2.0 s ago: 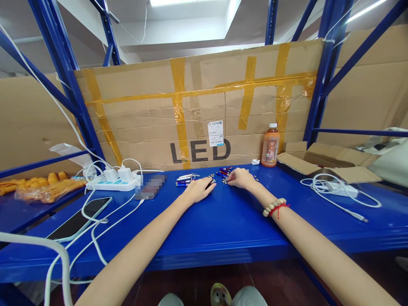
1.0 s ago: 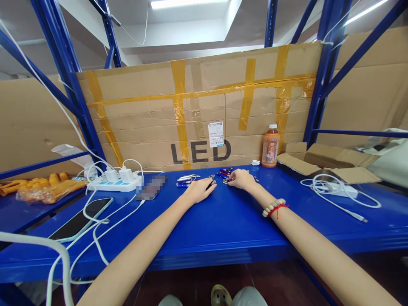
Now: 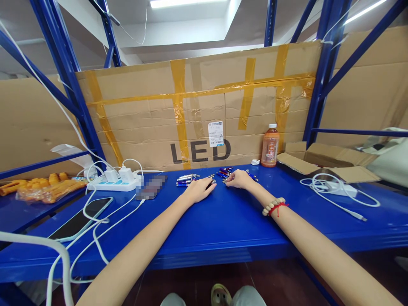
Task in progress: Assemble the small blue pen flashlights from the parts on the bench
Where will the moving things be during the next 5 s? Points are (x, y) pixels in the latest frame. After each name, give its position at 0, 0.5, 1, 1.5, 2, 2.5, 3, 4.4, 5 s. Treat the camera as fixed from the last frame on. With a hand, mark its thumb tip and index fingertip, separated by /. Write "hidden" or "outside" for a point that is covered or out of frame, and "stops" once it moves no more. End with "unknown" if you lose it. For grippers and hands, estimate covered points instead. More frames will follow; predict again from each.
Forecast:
small silver pen tip: hidden (224, 178) (212, 175) (212, 176) (211, 176) (211, 180) hidden hidden hidden
left hand: (217, 184)/(212, 188) (216, 185)/(211, 187) (215, 183)/(212, 185) (214, 183)/(213, 182) (214, 183)/(212, 183) (212, 183)/(211, 183) (209, 180)/(209, 180) (209, 185)/(212, 183) (212, 182)/(215, 182)
right hand: (227, 185)/(228, 183) (226, 180)/(225, 178) (213, 176)/(209, 175) (213, 177)/(210, 178) (212, 177)/(211, 179) (211, 182)/(212, 182) (210, 181)/(212, 175) (217, 187)/(214, 183) (213, 188)/(213, 187)

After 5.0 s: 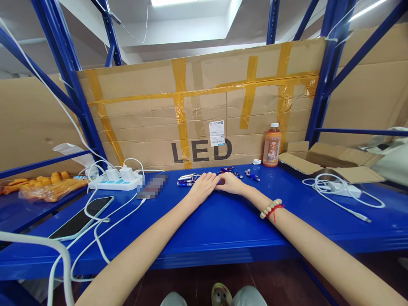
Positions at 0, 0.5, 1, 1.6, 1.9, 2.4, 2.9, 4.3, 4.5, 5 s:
left hand: (213, 182)/(216, 181) (205, 182)/(210, 174) (209, 181)/(207, 180) (212, 181)/(208, 179) (213, 181)/(209, 181) (213, 181)/(208, 181) (212, 179)/(208, 179) (213, 178)/(210, 180) stops
right hand: (214, 187)/(214, 187) (214, 182)/(213, 181) (215, 186)/(211, 180) (218, 185)/(216, 184) (220, 184)/(221, 185) (222, 182)/(217, 180) (213, 173)/(211, 171) (222, 181)/(225, 180) (224, 182)/(224, 182) (223, 183)/(222, 182)

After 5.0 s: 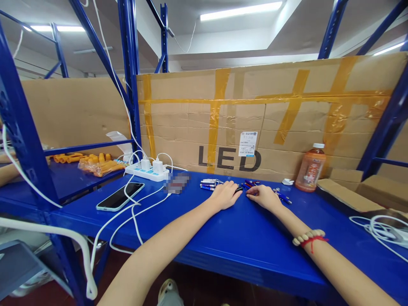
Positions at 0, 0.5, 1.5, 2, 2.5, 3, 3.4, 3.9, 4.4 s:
left hand: (242, 192)/(236, 192) (242, 193)/(236, 192) (236, 188)/(236, 185) (237, 189)/(237, 187) (237, 190)/(237, 189) (237, 190)/(240, 183) stops
right hand: (249, 196)/(246, 194) (248, 196)/(247, 193) (240, 183)/(239, 183) (238, 186)/(240, 187) (238, 187)/(241, 188) (239, 186)/(241, 187) (246, 180)/(245, 187) (256, 176)/(251, 178) (252, 191)/(248, 188)

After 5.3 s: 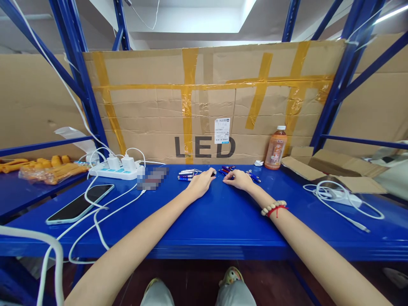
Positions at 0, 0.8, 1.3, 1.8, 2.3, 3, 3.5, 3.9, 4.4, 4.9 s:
small silver pen tip: hidden hidden hidden hidden (236, 179) (223, 168) (219, 171) (216, 169) stops
right hand: (224, 180)/(225, 181) (217, 168)/(215, 169) (237, 171)/(234, 170) (237, 179)/(236, 177) (239, 180)/(236, 175) (223, 167)/(223, 173) (219, 171)/(219, 171) (217, 170)/(216, 169) stops

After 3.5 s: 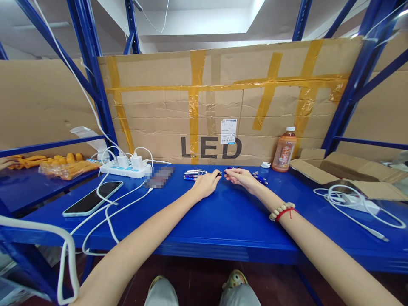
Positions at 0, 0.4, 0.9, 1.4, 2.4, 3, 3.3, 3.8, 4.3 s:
right hand: (225, 171)/(225, 172) (223, 170)/(222, 169) (223, 173)/(222, 171) (222, 172)/(221, 172) (222, 176)/(227, 179) (222, 173)/(223, 176) (222, 173)/(225, 178) (221, 177)/(224, 180) (220, 181)/(225, 187)

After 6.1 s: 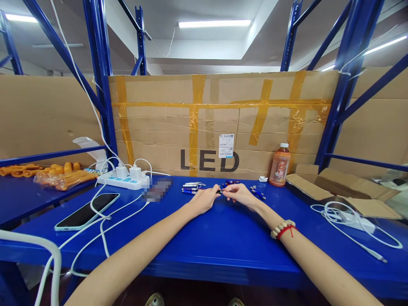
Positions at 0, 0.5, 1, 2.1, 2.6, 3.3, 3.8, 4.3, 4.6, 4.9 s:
right hand: (222, 193)/(223, 195) (220, 192)/(224, 195) (221, 190)/(222, 192) (243, 189)/(241, 185) (226, 197)/(227, 189) (244, 194)/(240, 190) (247, 183)/(244, 180) (232, 187)/(232, 176) (230, 192)/(227, 184) (237, 192)/(236, 191)

